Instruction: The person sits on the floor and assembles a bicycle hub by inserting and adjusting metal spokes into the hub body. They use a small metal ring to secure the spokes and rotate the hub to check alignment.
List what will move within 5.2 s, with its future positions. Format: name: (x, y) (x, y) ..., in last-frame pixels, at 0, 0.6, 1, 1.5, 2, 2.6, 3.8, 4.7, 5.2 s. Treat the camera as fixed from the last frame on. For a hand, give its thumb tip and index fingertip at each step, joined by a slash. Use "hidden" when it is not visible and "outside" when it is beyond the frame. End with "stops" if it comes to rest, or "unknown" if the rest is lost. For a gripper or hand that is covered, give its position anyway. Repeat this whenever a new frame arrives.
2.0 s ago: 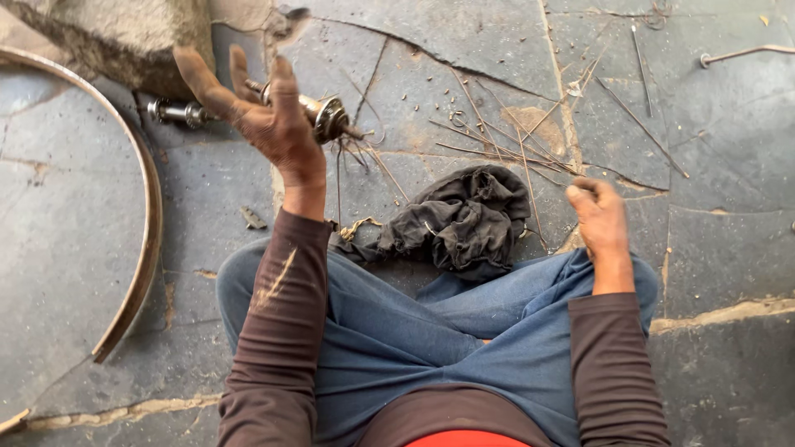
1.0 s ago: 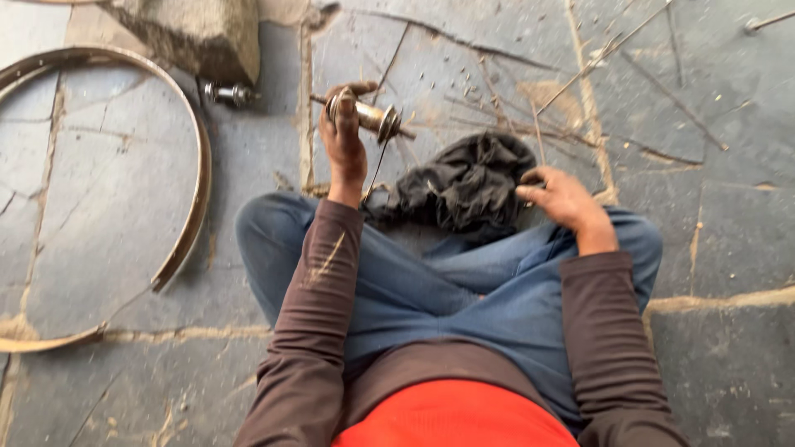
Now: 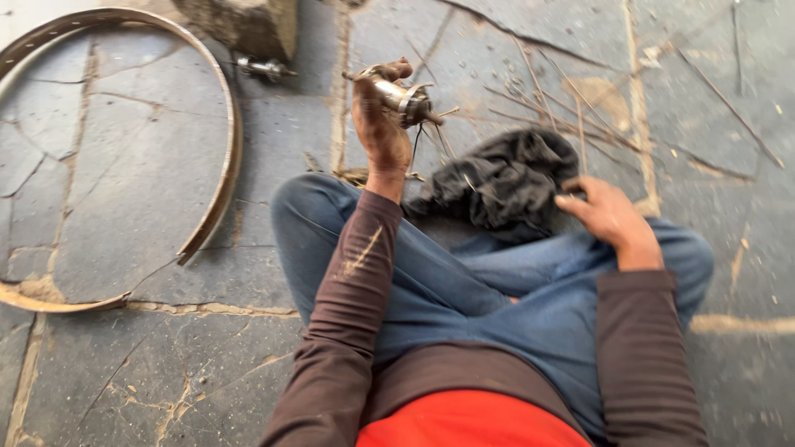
metal bicycle hub with spokes: (395, 97) (281, 115) (267, 130) (353, 102) (378, 111) (383, 115) (434, 103) (435, 98) (433, 86)
left hand: (358, 81)/(395, 71) (235, 121)/(273, 85) (233, 129)/(260, 96) (311, 105)/(355, 77) (337, 96)/(390, 91) (345, 95)/(400, 89) (392, 82)/(422, 81) (410, 70)/(433, 81) (405, 67)/(423, 65)
right hand: (555, 198)/(562, 184) (555, 208)/(557, 193) (480, 224)/(483, 198) (480, 208)/(458, 202) (569, 170)/(566, 165) (485, 205)/(488, 195) (448, 168)/(449, 152) (434, 165)/(424, 152) (508, 101)/(481, 98)

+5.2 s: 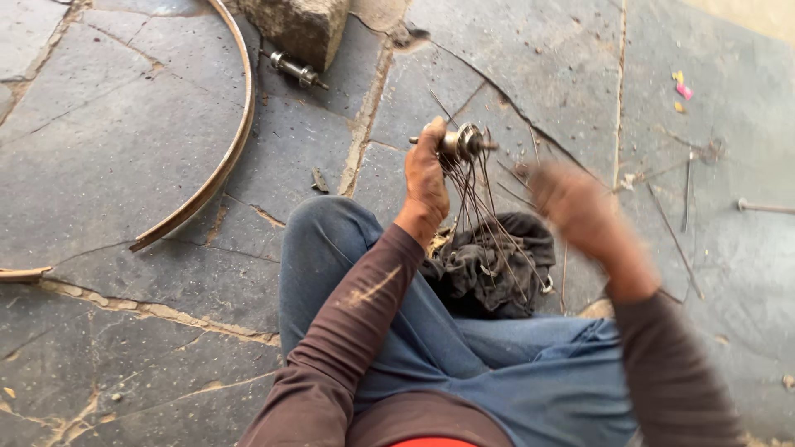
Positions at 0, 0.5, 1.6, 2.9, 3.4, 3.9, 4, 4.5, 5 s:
metal bicycle hub with spokes: (455, 143) (446, 163) (442, 165) (485, 157) (530, 138) (578, 160) (578, 166) (586, 153) (597, 148)
left hand: (436, 118)/(450, 121) (432, 120)/(446, 134) (433, 124)/(442, 132) (468, 140)/(484, 142) (508, 182)/(509, 166) (518, 199)/(526, 171) (523, 202)/(531, 178) (524, 188)/(527, 182) (492, 150)/(490, 149)
right hand: (531, 183)/(506, 171) (465, 247)/(456, 238) (432, 243)/(478, 183) (476, 238)/(488, 230) (565, 194)/(551, 189) (656, 214)/(632, 193) (667, 221)/(641, 197) (676, 208)/(653, 184) (685, 201)/(670, 182)

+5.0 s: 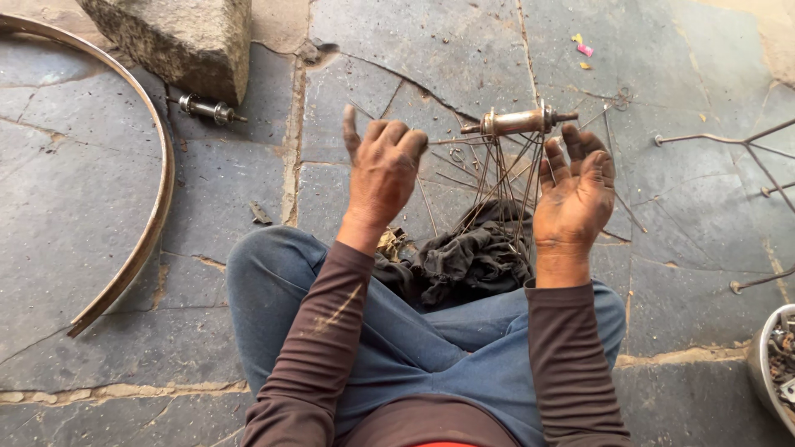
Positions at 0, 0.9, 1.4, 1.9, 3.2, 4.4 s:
metal bicycle hub with spokes: (518, 122) (468, 145) (462, 151) (438, 151) (439, 153) (423, 158)
left hand: (424, 145)/(422, 144) (431, 159)/(416, 131) (455, 184)/(434, 128) (441, 172)/(421, 150) (440, 174)/(423, 153) (416, 168)/(406, 161)
right hand: (604, 152)/(588, 138) (560, 160)/(543, 145) (546, 170)/(528, 147) (491, 178)/(496, 178) (547, 127)/(544, 127) (473, 148)/(459, 153)

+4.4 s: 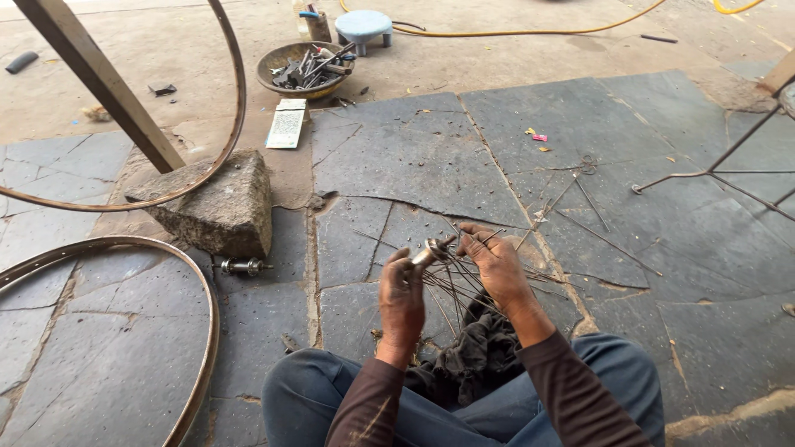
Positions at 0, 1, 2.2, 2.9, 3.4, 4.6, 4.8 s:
metal bicycle hub with spokes: (425, 257) (398, 258) (422, 260) (405, 258) stops
left hand: (421, 266)/(411, 262) (408, 267)/(386, 265) (406, 284)/(395, 256) (403, 279)/(394, 262) stops
right hand: (465, 238)/(456, 245) (443, 256)/(435, 259) (481, 263)/(471, 264) (516, 223)/(526, 211) (742, 42)/outside (429, 287)/(434, 267) (427, 287)/(431, 269)

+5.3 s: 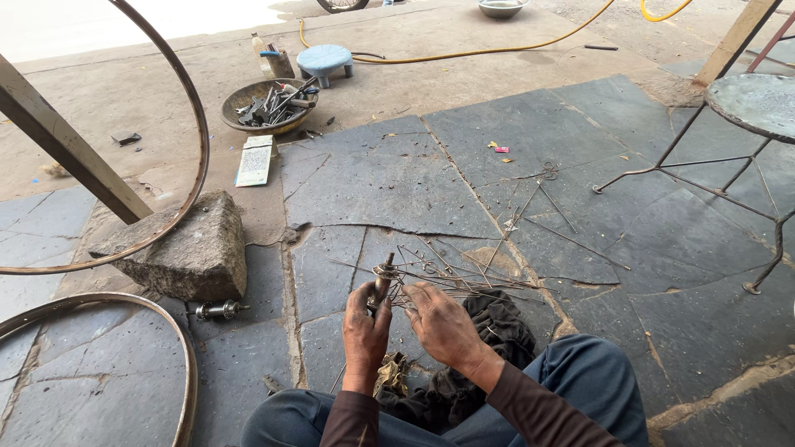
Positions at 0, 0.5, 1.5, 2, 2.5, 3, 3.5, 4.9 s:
metal bicycle hub with spokes: (383, 283) (388, 287) (408, 297) (389, 300) (386, 301) (392, 302) (396, 304) (423, 312)
left hand: (388, 299)/(373, 282) (387, 301)/(377, 288) (414, 314)/(405, 295) (408, 310)/(393, 305) (406, 312)/(391, 303) (409, 313)/(397, 301) (415, 316)/(401, 304) (428, 326)/(422, 306)
right hand: (406, 313)/(407, 288) (402, 321)/(407, 301) (438, 279)/(435, 287) (579, 257)/(571, 258) (432, 287)/(431, 286) (408, 309)/(419, 281) (414, 294)/(413, 296) (559, 257)/(551, 258)

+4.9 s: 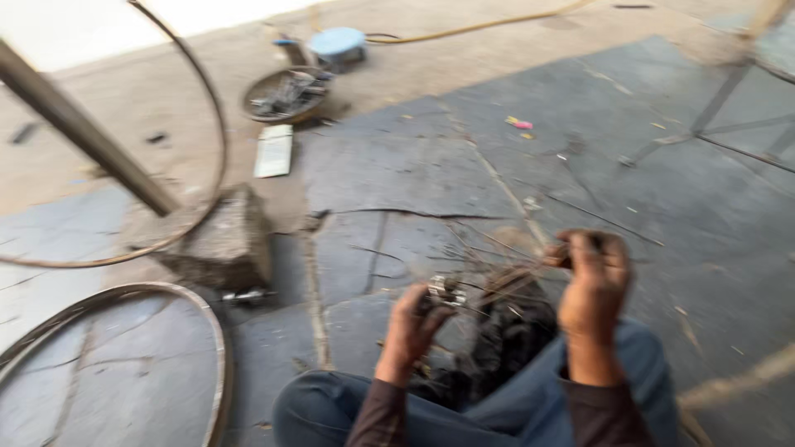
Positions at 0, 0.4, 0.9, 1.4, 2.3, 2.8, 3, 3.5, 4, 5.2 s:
metal bicycle hub with spokes: (443, 294) (432, 290) (447, 291) (431, 290) (415, 274) (385, 276) (353, 283) (380, 283) (387, 283) (440, 301)
small bunch of loose metal spokes: hidden (521, 259) (569, 252) (541, 261) (559, 269) (560, 273) (555, 262) hidden hidden hidden
left hand: (449, 308)/(442, 288) (436, 304)/(431, 291) (450, 307)/(444, 289) (438, 304)/(432, 287) (426, 283)/(417, 276) (385, 281)/(386, 259) (343, 290)/(356, 267) (374, 289)/(380, 267) (380, 285)/(396, 266) (452, 318)/(455, 270)
right hand: (581, 236)/(573, 237) (519, 259)/(506, 257) (582, 245)/(567, 247) (530, 264)/(519, 263) (554, 261)/(550, 266) (569, 254)/(593, 235) (563, 254)/(574, 239) (455, 317)/(470, 273) (459, 314)/(457, 308) (474, 319)/(463, 319)

